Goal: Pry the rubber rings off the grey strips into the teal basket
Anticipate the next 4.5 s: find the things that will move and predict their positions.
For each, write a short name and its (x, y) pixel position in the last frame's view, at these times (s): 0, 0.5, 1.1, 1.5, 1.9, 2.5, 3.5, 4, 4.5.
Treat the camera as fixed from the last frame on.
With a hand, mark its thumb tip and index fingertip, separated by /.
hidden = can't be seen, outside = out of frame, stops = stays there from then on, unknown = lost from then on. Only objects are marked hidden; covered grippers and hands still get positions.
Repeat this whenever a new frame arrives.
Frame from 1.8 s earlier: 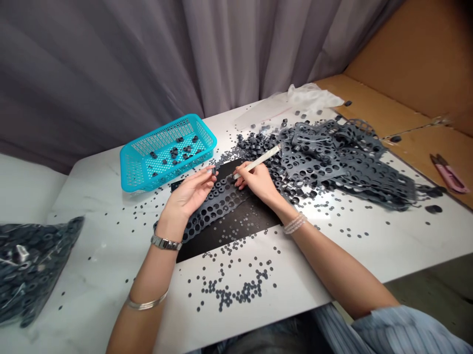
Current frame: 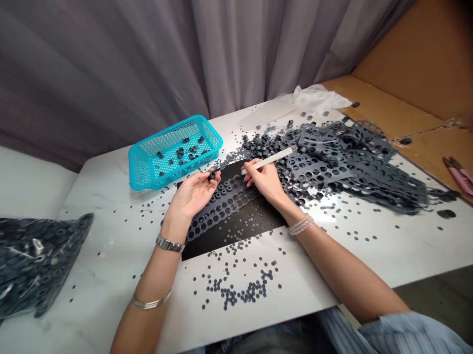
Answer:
slim cream-handled craft knife: (271, 159) (255, 165) (251, 170) (247, 171) (262, 163) (254, 167) (266, 162) (276, 159) (275, 159)
grey perforated rubber strip: (217, 206) (210, 212) (193, 212) (211, 218) (214, 208) (212, 211) (213, 207) (219, 206) (219, 206)
small bunch of dark rubber rings: (213, 176) hidden hidden hidden (208, 179) hidden (201, 173) (213, 177) (209, 181)
left hand: (209, 175)/(208, 171) (226, 181)/(227, 181) (231, 187)/(231, 185) (230, 190)/(232, 191) (205, 179)/(207, 172) (224, 177)/(228, 175) (200, 167)/(199, 165) (212, 180)/(216, 155) (202, 172)/(212, 155)
right hand: (245, 163)/(244, 171) (238, 175)/(239, 184) (235, 178)/(235, 185) (235, 179)/(234, 186) (241, 169)/(240, 178) (236, 173)/(235, 180) (243, 164)/(241, 171) (249, 160)/(247, 166) (249, 160)/(247, 166)

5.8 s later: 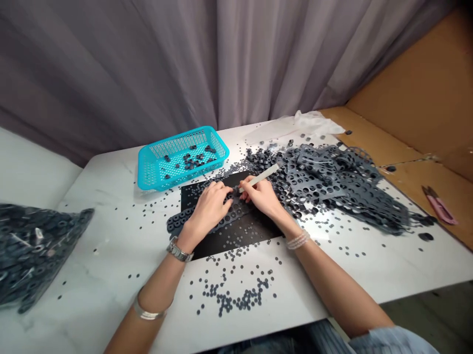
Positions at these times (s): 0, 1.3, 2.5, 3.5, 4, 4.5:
slim cream-handled craft knife: (260, 177) (259, 179) (267, 175) (249, 185) (263, 177) (266, 175)
grey perforated rubber strip: (224, 214) (210, 214) (223, 215) (220, 220) (216, 214) (219, 213)
small bunch of dark rubber rings: hidden hidden (220, 189) (213, 183) (210, 181) (215, 181)
left hand: (231, 198)/(234, 192) (219, 183)/(217, 180) (216, 190)/(230, 181) (230, 191)/(232, 193) (211, 177)/(211, 175) (215, 176)/(218, 171)

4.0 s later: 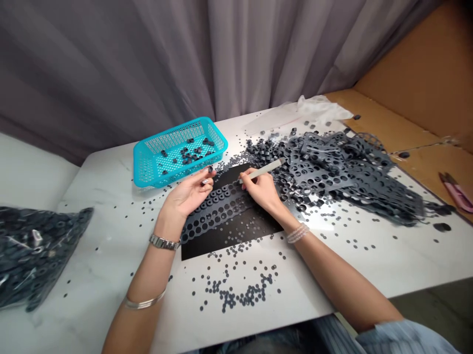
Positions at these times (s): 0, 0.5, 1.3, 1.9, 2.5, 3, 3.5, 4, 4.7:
slim cream-handled craft knife: (265, 169) (268, 167) (255, 173) (245, 179) (270, 167) (268, 167) (261, 170) (254, 175) (250, 174)
small bunch of dark rubber rings: (208, 175) (213, 176) hidden hidden (219, 172) (205, 157) hidden hidden hidden
left hand: (209, 171)/(208, 169) (212, 170)/(215, 165) (230, 194)/(233, 189) (231, 193)/(233, 197) (214, 173)/(216, 165) (201, 157)/(199, 150) (190, 138)/(189, 134) (229, 187)/(229, 183) (227, 183)/(227, 183)
right hand: (242, 174)/(242, 182) (247, 171)/(246, 179) (237, 181)/(239, 191) (234, 185)/(233, 192) (245, 170)/(243, 178) (244, 170)/(242, 179) (242, 174)/(243, 186) (237, 178)/(237, 188) (235, 180)/(234, 185)

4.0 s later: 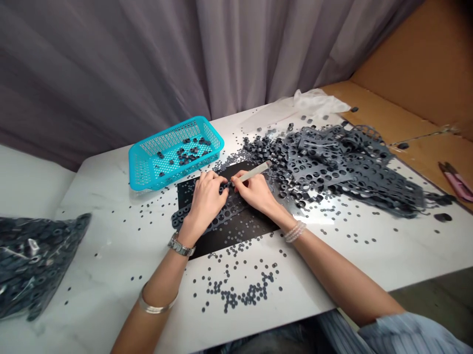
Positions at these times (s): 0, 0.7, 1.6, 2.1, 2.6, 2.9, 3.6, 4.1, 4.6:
slim cream-handled craft knife: (252, 173) (248, 173) (268, 164) (268, 165) (252, 173) (249, 176) (269, 164) (269, 163) (256, 171)
small bunch of dark rubber rings: hidden hidden (226, 175) (211, 185) (211, 185) (211, 185) (212, 184) (227, 178) hidden
left hand: (227, 187)/(227, 182) (225, 183)/(224, 183) (221, 179)/(220, 172) (207, 195)/(213, 178) (226, 194)/(228, 188) (228, 194)/(229, 191) (214, 178)/(213, 178) (222, 183)/(220, 174) (213, 181)/(218, 181)
right hand: (234, 177)/(235, 187) (233, 179)/(232, 184) (247, 167)/(246, 177) (246, 167)/(244, 176) (234, 181)/(238, 194) (232, 183)/(235, 193) (244, 169)/(241, 179) (244, 168)/(243, 177) (236, 177)/(237, 187)

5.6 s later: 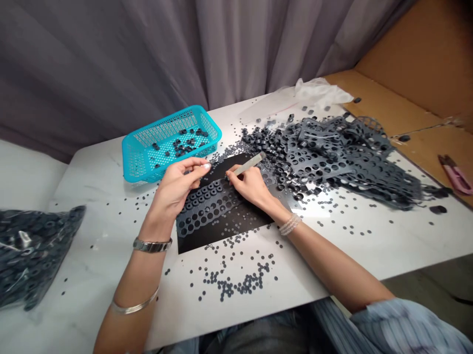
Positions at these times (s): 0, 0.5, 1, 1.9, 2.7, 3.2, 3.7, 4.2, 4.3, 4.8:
slim cream-handled craft knife: (248, 165) (262, 159) (261, 159) (249, 165) (245, 168) (242, 171) (241, 170) (262, 159) stops
grey perforated rubber strip: (208, 205) (215, 204) (218, 205) (217, 209) (222, 206) (222, 207) (212, 207) (214, 206) stops
left hand: (212, 168)/(210, 166) (210, 165)/(211, 162) (213, 171)/(213, 161) (209, 171)/(220, 159) (221, 191)/(221, 183) (219, 189)/(219, 187) (220, 185)/(219, 188) (208, 168)/(209, 165) (209, 168)/(210, 164) (213, 174)/(210, 165)
right hand: (229, 171)/(228, 179) (237, 162)/(234, 170) (236, 163)/(234, 172) (228, 175)/(230, 187) (226, 177)/(227, 188) (225, 179)/(224, 187) (225, 179)/(226, 188) (236, 164)/(234, 173) stops

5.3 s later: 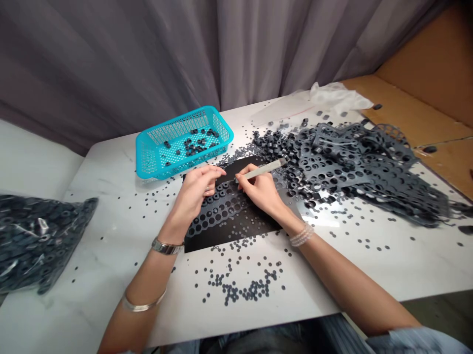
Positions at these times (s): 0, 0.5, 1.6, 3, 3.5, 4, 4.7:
slim cream-handled craft knife: (262, 170) (254, 173) (272, 165) (273, 159) (284, 162) (269, 169) (254, 175)
left hand: (219, 175)/(224, 175) (227, 185)/(226, 182) (210, 176)/(209, 163) (140, 137)/(145, 160) (106, 115)/(141, 124) (151, 129)/(160, 123) (219, 192)/(226, 191)
right hand: (238, 175)/(240, 181) (234, 177)/(237, 185) (245, 165)/(249, 172) (248, 155)/(254, 166) (259, 155)/(261, 166) unknown

